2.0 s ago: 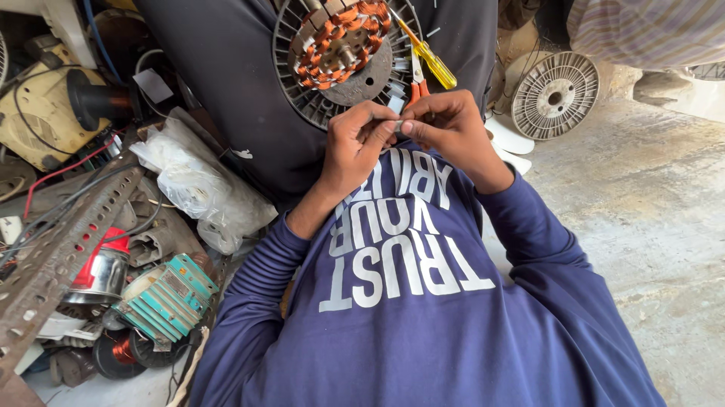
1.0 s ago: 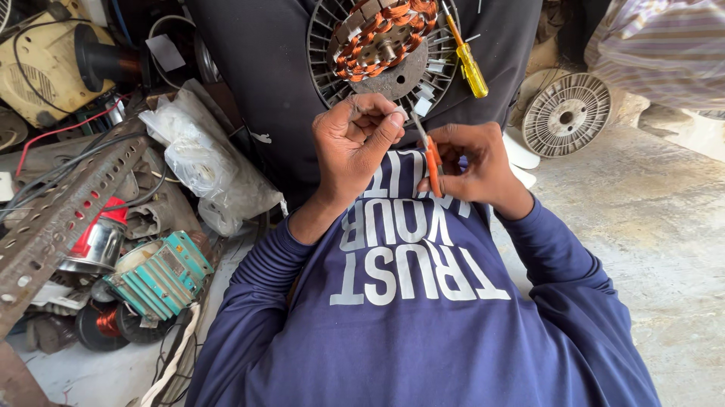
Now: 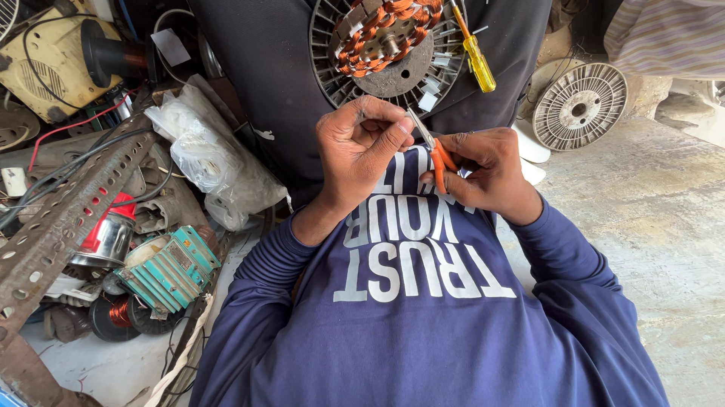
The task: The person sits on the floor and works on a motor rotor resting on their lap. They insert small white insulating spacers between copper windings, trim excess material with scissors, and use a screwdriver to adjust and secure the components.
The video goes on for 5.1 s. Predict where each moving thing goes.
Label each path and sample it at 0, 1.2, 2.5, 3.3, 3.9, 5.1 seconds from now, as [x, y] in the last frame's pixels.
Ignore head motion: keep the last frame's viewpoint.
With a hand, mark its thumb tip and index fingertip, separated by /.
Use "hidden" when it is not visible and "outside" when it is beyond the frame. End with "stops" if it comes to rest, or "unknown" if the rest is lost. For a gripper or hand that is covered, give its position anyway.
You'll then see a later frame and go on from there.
orange-handled scissors: [434, 148] [426, 144] [467, 96] [442, 135] [443, 136] [433, 132]
small white insulating spacer: [408, 115] [412, 108] hidden [425, 103] [421, 103] [417, 99]
left hand: [407, 121]/[403, 116] [406, 113]/[405, 108] [429, 105]/[423, 98] [423, 108]/[423, 102] [420, 106]/[419, 103] [413, 101]/[415, 98]
right hand: [425, 178]/[430, 144] [411, 175]/[418, 140] [443, 121]/[457, 98] [431, 167]/[434, 134] [432, 166]/[439, 140] [420, 162]/[429, 131]

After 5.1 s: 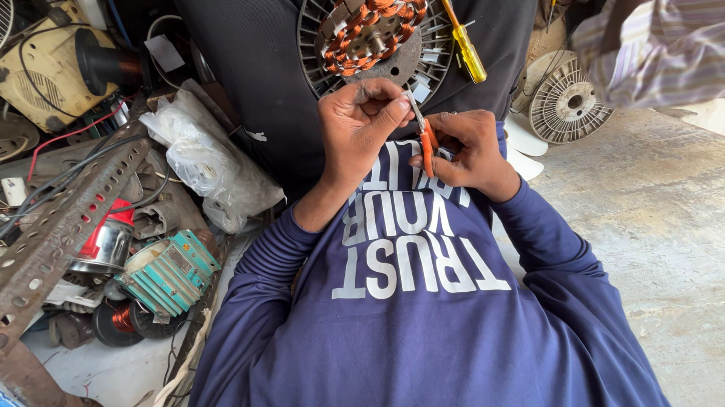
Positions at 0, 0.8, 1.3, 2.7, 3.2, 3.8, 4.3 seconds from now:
orange-handled scissors: [424, 130] [453, 74] hidden [434, 88] stops
small white insulating spacer: [407, 97] [412, 103] [412, 134] [423, 123] [425, 123] [428, 113] [416, 39]
left hand: [403, 99]/[405, 96] [402, 102]/[400, 99] [405, 134]/[401, 125] [416, 129]/[412, 108] [424, 117]/[417, 123] [426, 111]/[420, 108] [385, 62]/[360, 19]
right hand: [413, 160]/[421, 129] [451, 100]/[466, 89] [433, 132]/[429, 124] [427, 126]/[432, 121] [437, 120]/[435, 114] [435, 121]/[436, 105] [423, 37]/[428, 33]

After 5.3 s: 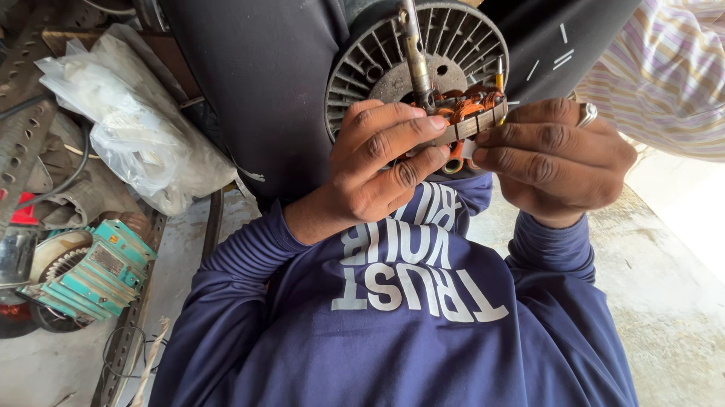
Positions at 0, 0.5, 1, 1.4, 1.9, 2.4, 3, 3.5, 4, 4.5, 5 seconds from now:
motor rotor with copper windings: [447, 124] [449, 130] [443, 139] [434, 151] [437, 148] [433, 159] [424, 157] [430, 152] [441, 146] [425, 136] [417, 124]
small white insulating spacer: [469, 149] [459, 151] [456, 159] [449, 167] [457, 162] [450, 167] [442, 172] [447, 174] [452, 175] [452, 190] hidden
left hand: [444, 163]/[451, 151] [449, 170]/[457, 158] [443, 162]/[459, 157] [439, 158]/[439, 73] [446, 159]/[452, 111] [436, 170]/[448, 127] [429, 171]/[438, 104] [440, 160]/[448, 117] [438, 174]/[440, 131] [433, 196]/[421, 174] [425, 164]/[426, 160]
right hand: [474, 142]/[480, 147] [463, 147]/[467, 150] [475, 153]/[468, 157] [467, 156]/[459, 158] [474, 163]/[468, 166] [474, 169]/[469, 169] [463, 161]/[450, 164] [473, 171]/[461, 159] [454, 171]/[468, 168] [466, 196]/[486, 174] [458, 175]/[483, 163]

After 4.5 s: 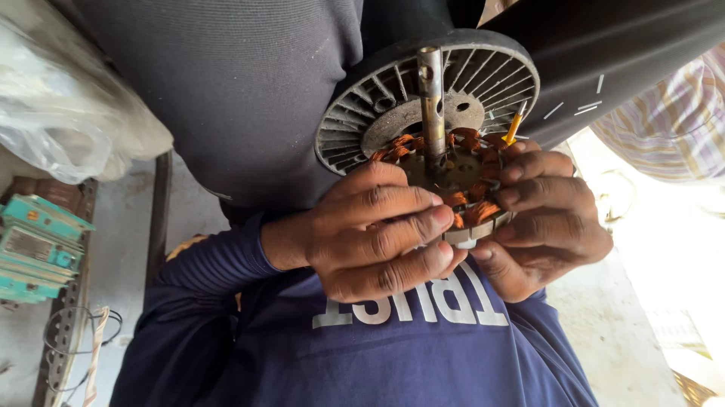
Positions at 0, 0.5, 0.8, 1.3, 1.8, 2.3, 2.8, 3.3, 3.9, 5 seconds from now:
motor rotor with copper windings: [442, 184] [437, 173] [469, 197] [506, 232] [504, 202] stops
small white insulating spacer: hidden hidden hidden hidden [463, 268] [475, 278] [481, 298] [487, 289] [485, 289] [512, 260]
left hand: [451, 261]/[450, 254] [452, 237]/[461, 246] [463, 251]/[470, 230] [511, 253]/[520, 237] [473, 296]/[458, 282] [485, 299]/[471, 293] [489, 319]/[472, 308] [496, 307]/[490, 289] [499, 297]/[485, 292] [469, 251]/[472, 252]
right hand: [480, 253]/[503, 230] [477, 235]/[506, 226] [544, 248]/[592, 229] [400, 200]/[398, 200] [462, 253]/[463, 245] [480, 264]/[477, 252] [483, 294]/[477, 281] [478, 277]/[491, 277] [488, 285]/[489, 272] [526, 262]/[526, 258]

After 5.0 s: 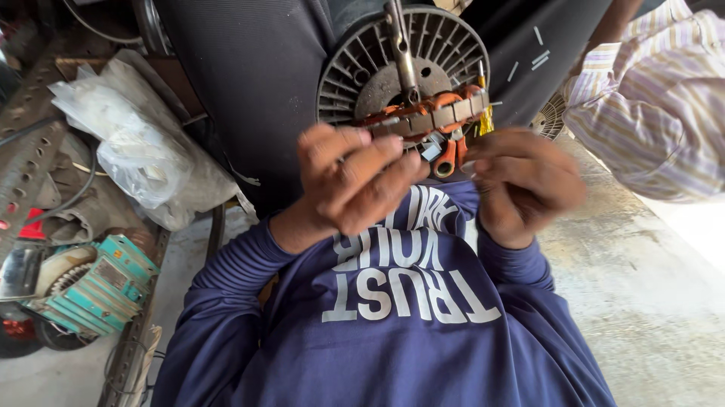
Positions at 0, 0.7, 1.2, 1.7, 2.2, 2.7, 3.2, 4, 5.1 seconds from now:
motor rotor with copper windings: [423, 116] [415, 114] [418, 119] [414, 121] [392, 127] [383, 128] [395, 132] [398, 136] [413, 129]
small white insulating spacer: [468, 167] [436, 144] [426, 143] [422, 139] hidden hidden hidden [433, 160] [486, 156]
left hand: [427, 164]/[420, 152] [418, 156]/[420, 147] [423, 162]/[426, 146] [422, 158]/[427, 147] [408, 141]/[393, 82] [406, 150]/[339, 144] [413, 152]/[356, 148] [413, 161]/[361, 160] [420, 154]/[405, 140]
right hand: [479, 166]/[482, 165] [438, 142]/[444, 141] [432, 136]/[435, 139] [431, 134]/[430, 136] [434, 140]/[429, 136] [428, 145]/[420, 137] [433, 150]/[427, 149] [438, 154]/[442, 158] [486, 149]/[509, 134]

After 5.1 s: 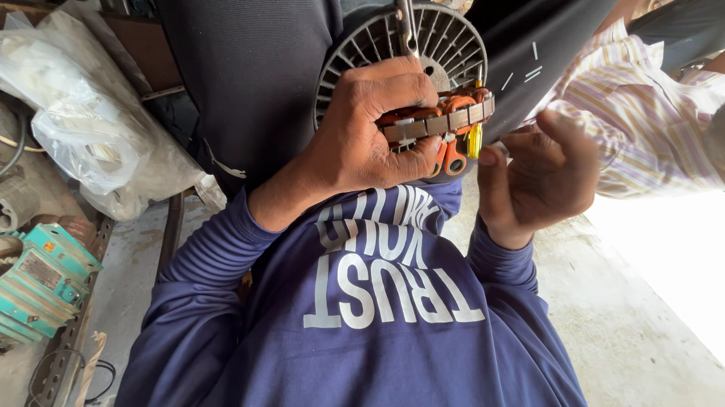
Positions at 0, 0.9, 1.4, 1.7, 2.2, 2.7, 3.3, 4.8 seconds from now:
motor rotor with copper windings: [436, 116] [439, 118] [439, 111] [439, 111] [436, 107] [432, 107] [431, 110] [385, 133]
small white insulating spacer: [498, 148] [503, 145] [463, 132] [459, 136] [451, 123] [448, 132] [443, 136] hidden
left hand: [438, 142]/[423, 128] [455, 140]/[436, 101] [442, 136]/[430, 99] [436, 133]/[416, 119] [432, 128]/[410, 117] [438, 128]/[416, 119] [438, 134]/[417, 119] [425, 188]/[392, 146]
right hand: [500, 141]/[522, 128] [502, 146]/[514, 136] [466, 129]/[475, 135] [465, 135]/[473, 136] [456, 116]/[463, 121] [457, 118]/[464, 116] [451, 120]/[464, 125] [432, 195]/[439, 199]

